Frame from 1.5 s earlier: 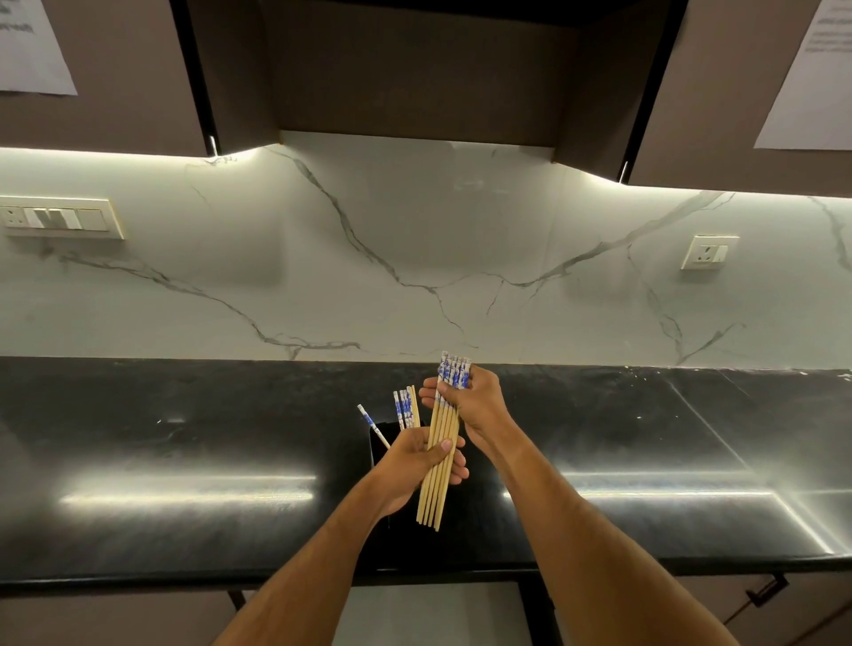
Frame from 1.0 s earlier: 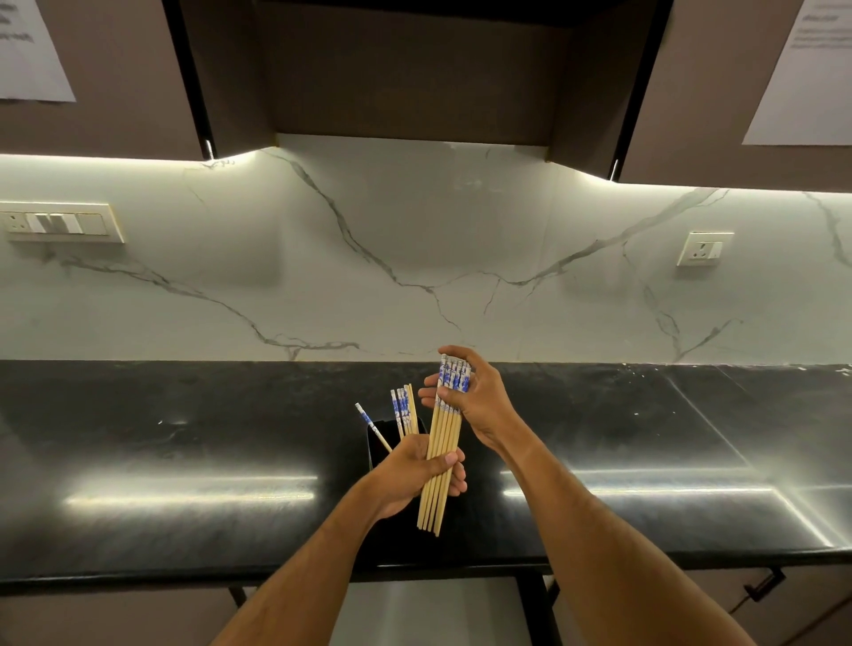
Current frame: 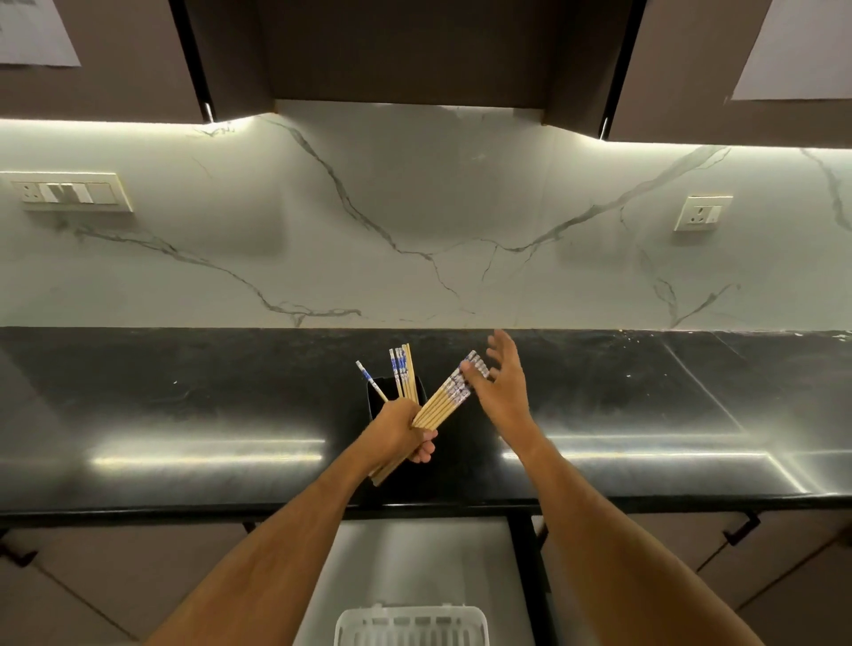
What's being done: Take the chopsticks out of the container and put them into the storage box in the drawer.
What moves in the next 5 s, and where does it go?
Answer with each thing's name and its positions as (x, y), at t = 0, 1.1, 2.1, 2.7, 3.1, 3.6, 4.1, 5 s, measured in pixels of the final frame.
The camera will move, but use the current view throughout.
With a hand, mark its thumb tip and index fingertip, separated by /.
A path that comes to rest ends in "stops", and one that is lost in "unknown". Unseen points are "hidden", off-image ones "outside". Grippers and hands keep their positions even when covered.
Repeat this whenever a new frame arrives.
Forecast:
bunch of wooden chopsticks with blue-white tops: (429, 418) (412, 598) (413, 638) (413, 638) (413, 639) (413, 640) (411, 640) hidden
left hand: (431, 429)/(435, 431) (383, 614)/(392, 601) outside/(394, 628) outside/(393, 616) (384, 644)/(391, 617) (381, 642)/(384, 638) (382, 629)/(399, 628) (326, 613)/(345, 631)
right hand: (462, 368)/(491, 334) (438, 612)/(441, 605) (445, 645)/(439, 633) outside/(447, 642) outside/(446, 638) outside/(442, 632) outside/(439, 641) (499, 599)/(481, 623)

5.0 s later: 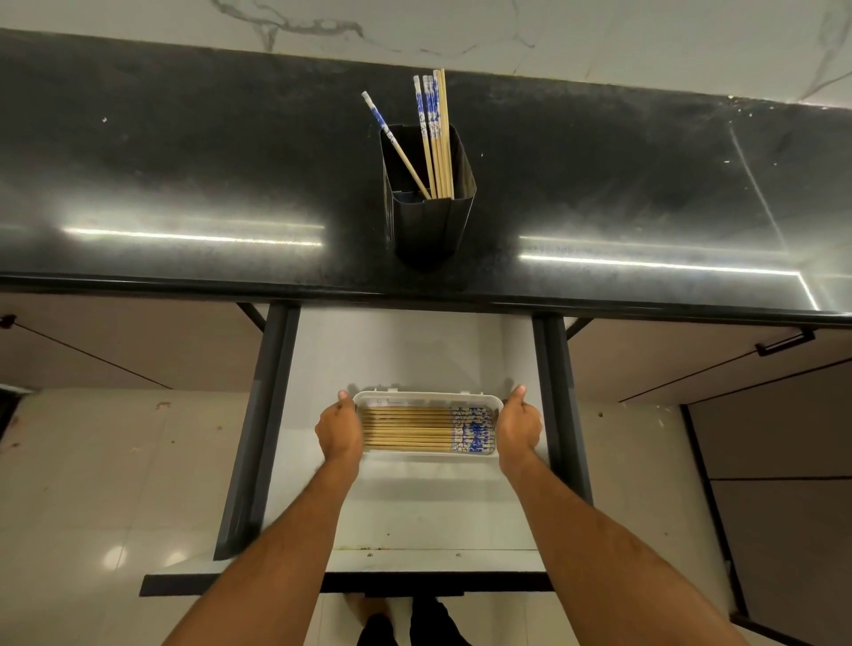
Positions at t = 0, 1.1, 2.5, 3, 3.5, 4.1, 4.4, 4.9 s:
bunch of wooden chopsticks with blue-white tops: (427, 147) (427, 147) (417, 118) (421, 118) (417, 122) (442, 117) (453, 76) (466, 64)
left hand: (341, 392)/(361, 407) (385, 273)/(370, 249) (406, 105)/(416, 113) (417, 112)/(419, 111) (418, 117)/(418, 116) (436, 100)/(446, 96) (451, 90)/(465, 94) (467, 90)/(483, 85)
right hand: (521, 390)/(498, 408) (488, 272)/(501, 264) (417, 106)/(422, 95) (420, 106)/(420, 104) (423, 110)/(420, 111) (435, 69)/(441, 52) outside outside

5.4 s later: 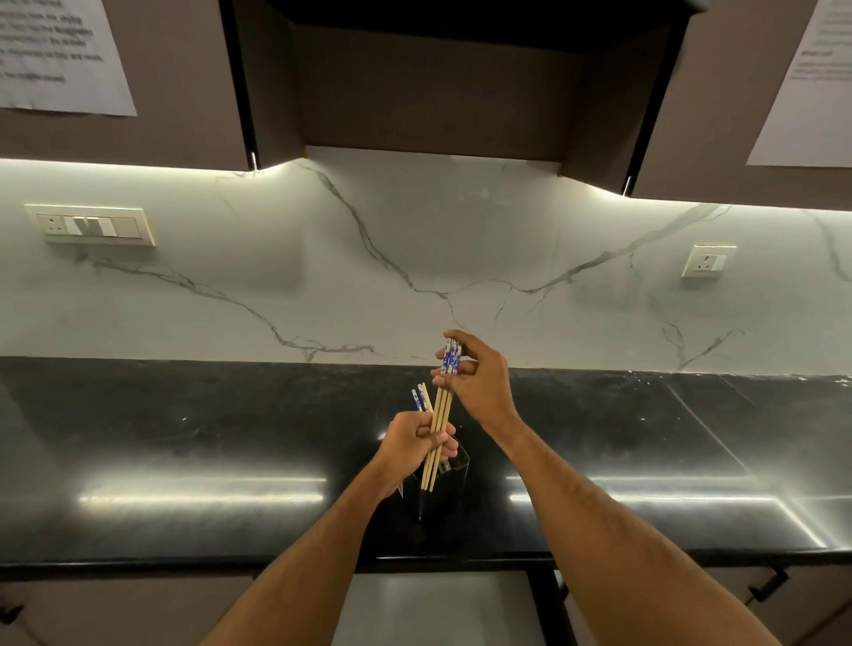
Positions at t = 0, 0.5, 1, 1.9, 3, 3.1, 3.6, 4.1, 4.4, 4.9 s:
bunch of wooden chopsticks with blue-white tops: (439, 417) (433, 455) (413, 555) outside outside outside outside hidden hidden hidden
left hand: (440, 436)/(450, 433) (422, 474)/(430, 481) (394, 572)/(404, 556) outside outside outside outside (426, 626)/(414, 598) (421, 525)/(405, 493) (425, 426)/(409, 408)
right hand: (441, 377)/(448, 337) (446, 433)/(466, 385) (441, 566)/(437, 558) outside outside outside outside (455, 621)/(467, 594) (456, 532)/(471, 500) (437, 420)/(451, 397)

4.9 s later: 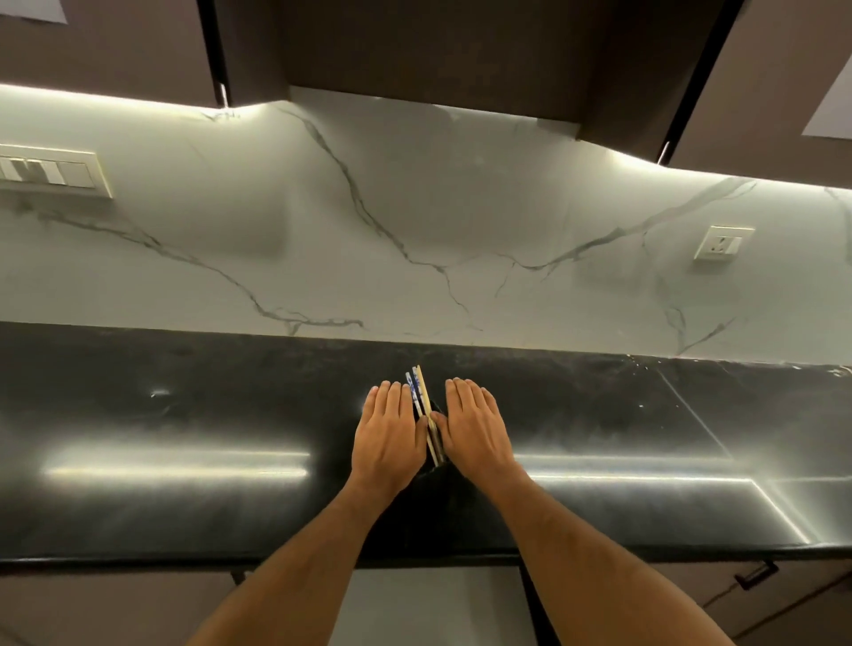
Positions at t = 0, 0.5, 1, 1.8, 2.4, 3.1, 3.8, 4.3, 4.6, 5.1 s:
small bunch of wooden chopsticks with blue-white ends: (427, 420) (429, 421) (429, 415) (435, 383) (436, 374) (437, 370) (433, 368) (444, 355) (447, 348) (448, 349)
left hand: (421, 417)/(404, 396) (414, 397)/(406, 390) (413, 392)/(413, 390) (438, 369)/(445, 378) (397, 373)/(409, 378) (418, 368)/(427, 359) (426, 361)/(436, 346) (448, 347)/(460, 341) (454, 352)/(467, 346) (456, 358)/(468, 354)
right hand: (435, 411)/(451, 385) (414, 382)/(426, 364) (414, 382)/(412, 376) (445, 327)/(436, 322) (509, 311)/(502, 302) (503, 359)/(498, 359) (479, 402)/(472, 393) (477, 395)/(461, 397) (512, 386)/(451, 383) (489, 384)/(436, 386)

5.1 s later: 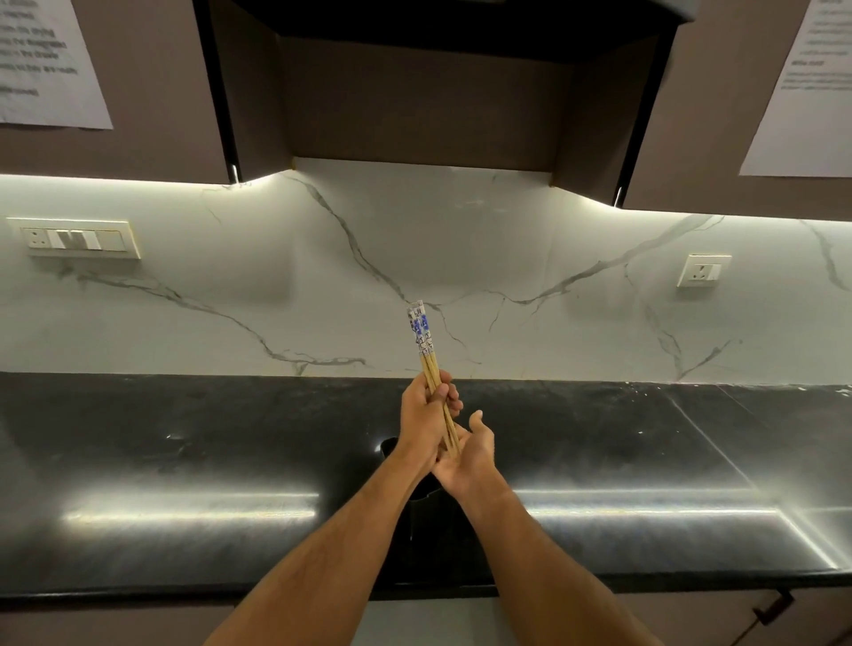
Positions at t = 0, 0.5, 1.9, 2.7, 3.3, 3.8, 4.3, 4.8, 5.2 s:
small bunch of wooden chopsticks with blue-white ends: (435, 380) (433, 420) (429, 467) (417, 485) (410, 602) outside outside stops
left hand: (439, 387)/(450, 383) (438, 425)/(448, 426) (436, 470)/(441, 467) (412, 505)/(414, 500) (398, 618)/(409, 609) outside outside outside outside
right hand: (474, 411)/(425, 415) (432, 375)/(435, 365) (445, 413)/(456, 384) (436, 468)/(436, 424) (439, 611)/(436, 607) outside outside stops

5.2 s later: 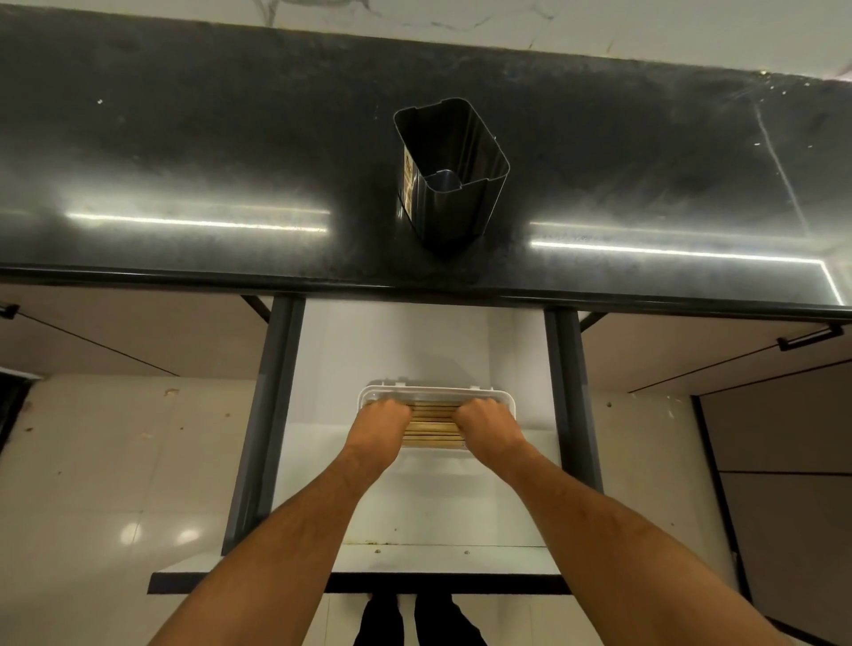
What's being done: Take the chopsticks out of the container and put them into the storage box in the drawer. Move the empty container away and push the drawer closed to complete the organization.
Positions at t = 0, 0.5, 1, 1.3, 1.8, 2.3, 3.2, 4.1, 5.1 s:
kitchen drawer with white interior: (423, 452) (423, 452) (423, 452) (423, 452) (423, 452) (423, 452) (423, 452) (422, 410) (423, 315)
left hand: (401, 422)/(405, 420) (393, 389)/(395, 379) (356, 395)/(370, 399) (357, 395)/(373, 399) (362, 394)/(374, 396) (377, 394)/(365, 386) outside/(396, 592) (406, 607)/(411, 558) (415, 396)/(416, 398)
right hand: (469, 423)/(464, 423) (471, 393)/(474, 399) (518, 386)/(500, 402) (513, 388)/(499, 404) (510, 389)/(497, 405) (495, 392)/(509, 388) (448, 633)/(477, 577) (454, 614)/(442, 568) (440, 388)/(433, 372)

